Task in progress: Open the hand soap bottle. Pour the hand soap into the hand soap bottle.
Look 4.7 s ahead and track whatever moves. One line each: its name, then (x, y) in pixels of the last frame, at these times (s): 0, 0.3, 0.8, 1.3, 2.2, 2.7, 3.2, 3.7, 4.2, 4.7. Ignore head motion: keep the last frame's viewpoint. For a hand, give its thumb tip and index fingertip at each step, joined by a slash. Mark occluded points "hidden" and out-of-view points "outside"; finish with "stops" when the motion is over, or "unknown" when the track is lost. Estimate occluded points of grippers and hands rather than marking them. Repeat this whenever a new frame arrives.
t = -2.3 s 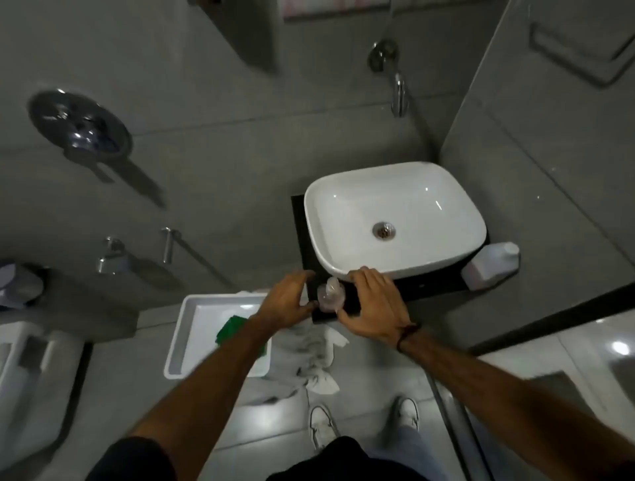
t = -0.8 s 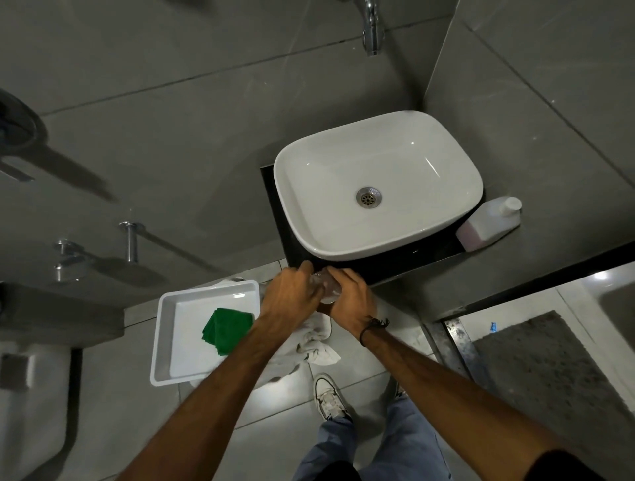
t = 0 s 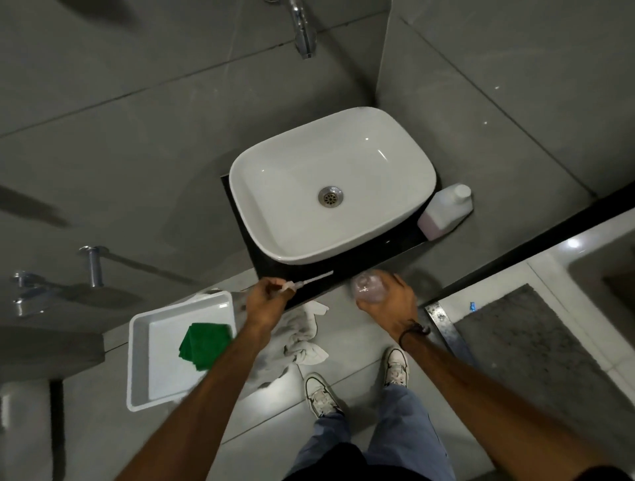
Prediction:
small clear pink soap bottle: (369, 289) (407, 283) (385, 276) (306, 286) (284, 287) stops
white soap pump with tube: (296, 285) (333, 264) stops
large white soap refill bottle: (444, 212) (444, 212) (444, 212) (444, 212) (444, 212) (445, 212) (449, 224) (448, 237) (449, 237) (447, 246)
left hand: (292, 288)/(285, 287) (340, 263)/(331, 268) (334, 275)/(311, 275) (305, 303)/(296, 276) (312, 320)/(291, 321) (436, 229)/(431, 217) (452, 218)/(458, 193) (461, 214)/(445, 208) (466, 223)/(451, 197) (460, 226)/(435, 228)
right hand: (357, 305)/(372, 277) (392, 296)/(406, 271) (373, 292)/(385, 265) (299, 304)/(306, 273) (396, 289)/(399, 278) (435, 235)/(468, 207) (445, 236)/(462, 214) (444, 248)/(455, 229) (449, 257)/(463, 233) (443, 264)/(459, 243)

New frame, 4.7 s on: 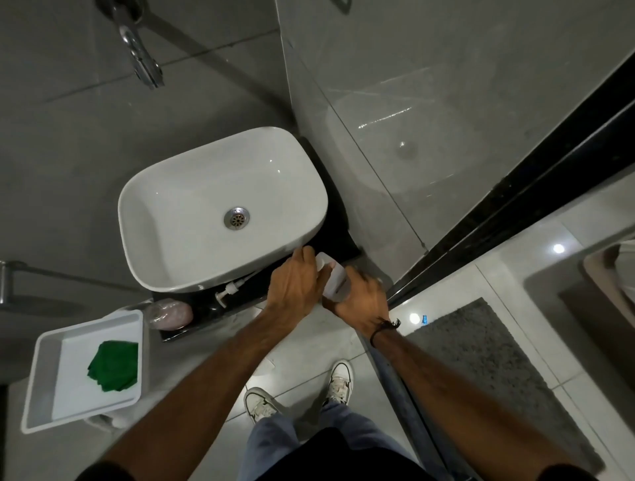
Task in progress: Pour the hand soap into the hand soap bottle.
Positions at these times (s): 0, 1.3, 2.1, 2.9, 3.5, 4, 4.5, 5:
small clear pink soap bottle: (171, 315) (171, 315) (169, 313) (135, 321) (121, 311) (126, 309) stops
large white soap refill bottle: (333, 278) (342, 296) (237, 314) (181, 302) (166, 285) (171, 278) (169, 275) (167, 275)
left hand: (329, 263)/(309, 262) (294, 283)/(296, 274) (174, 332)/(145, 305) (141, 332)/(112, 321) (130, 326)/(95, 315) (133, 322)/(101, 312) stops
right hand: (316, 300)/(342, 276) (335, 316)/(353, 293) (234, 342)/(239, 304) (173, 331)/(173, 278) (168, 316)/(154, 266) (178, 313)/(155, 262) (181, 309)/(155, 260) (182, 309)/(151, 261)

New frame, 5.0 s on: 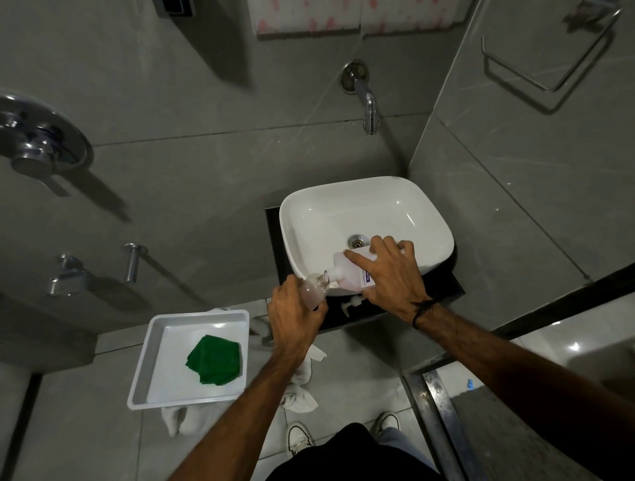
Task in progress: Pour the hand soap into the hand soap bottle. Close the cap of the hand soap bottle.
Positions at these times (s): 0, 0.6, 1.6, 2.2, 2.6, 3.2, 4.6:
small clear pink soap bottle: (314, 291) (314, 294) (306, 313) stops
large white soap refill bottle: (353, 270) (353, 275) (371, 315) (452, 322) (462, 311) (460, 305) (469, 287)
white round bottle cap: (413, 293) (413, 293) (413, 293) (419, 291) (437, 293) (451, 286) (477, 277)
left hand: (325, 302)/(302, 290) (326, 306)/(303, 291) (310, 336)/(287, 312) (412, 300)/(412, 292) (438, 295)/(437, 290) (444, 291)/(456, 282) (400, 305)/(397, 296)
right hand: (368, 299)/(354, 255) (362, 301)/(355, 257) (363, 330)/(378, 300) (442, 336)/(459, 316) (454, 327)/(466, 305) (458, 323)/(458, 295) (456, 302)/(478, 285)

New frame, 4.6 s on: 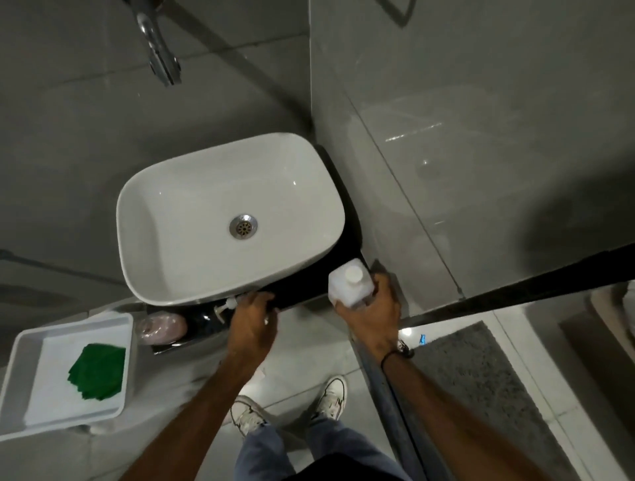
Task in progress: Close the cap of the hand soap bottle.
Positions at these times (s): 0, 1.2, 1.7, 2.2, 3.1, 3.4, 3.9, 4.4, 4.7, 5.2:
small clear pink soap bottle: (163, 328) (163, 328) (163, 328) (169, 324) (146, 357) (147, 360) (151, 358) (152, 360) (153, 356) (150, 349)
white soap pump with tube: (229, 304) (77, 354) (74, 337) (133, 327) (105, 354) (106, 359) (103, 360) (109, 359) (105, 352) (122, 342)
large white soap refill bottle: (351, 285) (341, 270) stops
white round bottle cap: (354, 275) (347, 257) stops
left hand: (273, 311)/(272, 298) (76, 369)/(63, 356) (64, 352)/(53, 339) (125, 333)/(111, 332) (107, 358)/(100, 344) (103, 377)/(117, 348) (106, 366)/(110, 345) (104, 370)/(123, 347) (111, 358)/(115, 349) (137, 365)/(133, 336)
right hand: (333, 305)/(364, 280) (197, 354)/(202, 338) (164, 356)/(180, 328) (141, 345)/(166, 315) (123, 390)/(139, 337) (121, 393)/(142, 340) (124, 391)/(145, 340) (122, 395)/(144, 347) (126, 390)/(146, 336) (124, 375)/(146, 334)

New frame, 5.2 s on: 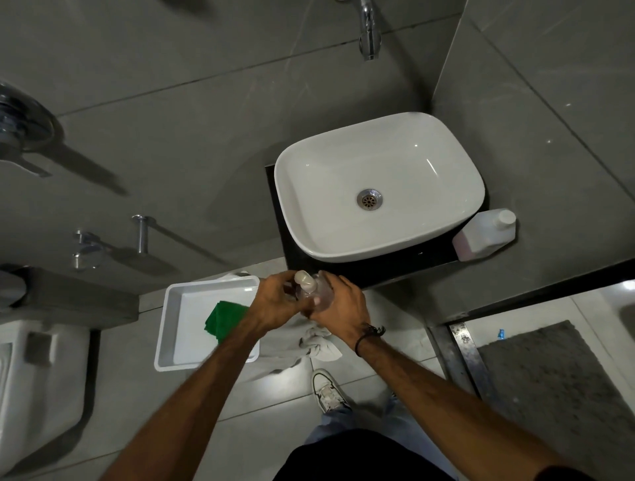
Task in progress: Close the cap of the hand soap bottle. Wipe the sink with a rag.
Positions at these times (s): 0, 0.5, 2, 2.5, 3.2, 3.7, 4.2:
large white soap refill bottle: (484, 235) (484, 235) (455, 264) (277, 341) (171, 330) (179, 330) (179, 330)
white round bottle cap: (506, 217) (506, 217) (473, 255) (274, 335) (160, 324) stops
green rag: (225, 319) (225, 319) (225, 319) (225, 319) (225, 319) (230, 317) (254, 333)
left hand: (318, 301)/(308, 279) (315, 293)/(310, 271) (476, 283)/(446, 259) (298, 354)/(264, 343) (192, 325)/(166, 339) (238, 319)/(216, 338) (258, 333)/(252, 329)
right hand: (305, 310)/(317, 278) (335, 306)/(332, 267) (482, 287)/(464, 261) (354, 333)/(354, 277) (350, 326)/(356, 278) (361, 325)/(356, 278) (364, 324)/(355, 280)

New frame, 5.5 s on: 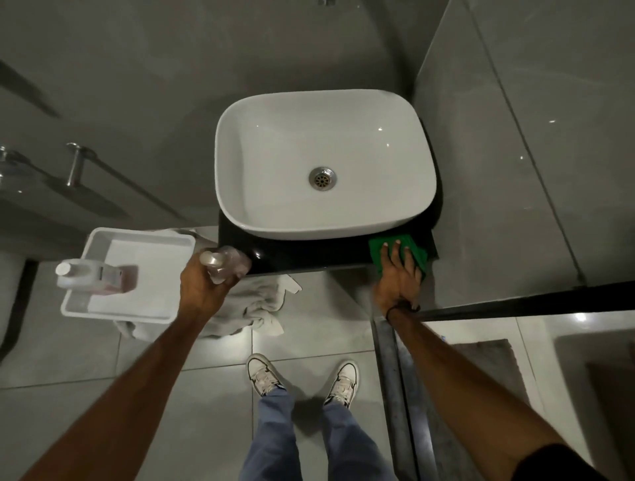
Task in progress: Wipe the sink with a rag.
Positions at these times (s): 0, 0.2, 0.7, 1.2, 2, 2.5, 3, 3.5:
small clear pink soap bottle: (228, 265) (188, 271) (151, 277) (213, 261) (235, 252) stops
white soap pump with tube: (211, 259) (165, 263) (122, 272) (193, 253) (223, 241) stops
green rag: (398, 254) (334, 258) (231, 254) (358, 254) (413, 247) (259, 317) (155, 278) (158, 275)
left hand: (244, 275)/(223, 258) (201, 278)/(180, 264) (163, 290)/(143, 272) (223, 272)/(207, 251) (235, 272)/(228, 233) (258, 311)/(252, 299) (151, 276)/(143, 266) (145, 282)/(132, 274)
right hand: (379, 292)/(385, 254) (322, 289)/(323, 258) (232, 293)/(217, 257) (360, 287)/(348, 253) (408, 272)/(404, 243) (263, 317)/(260, 306) (253, 302)/(278, 252) (261, 302)/(280, 253)

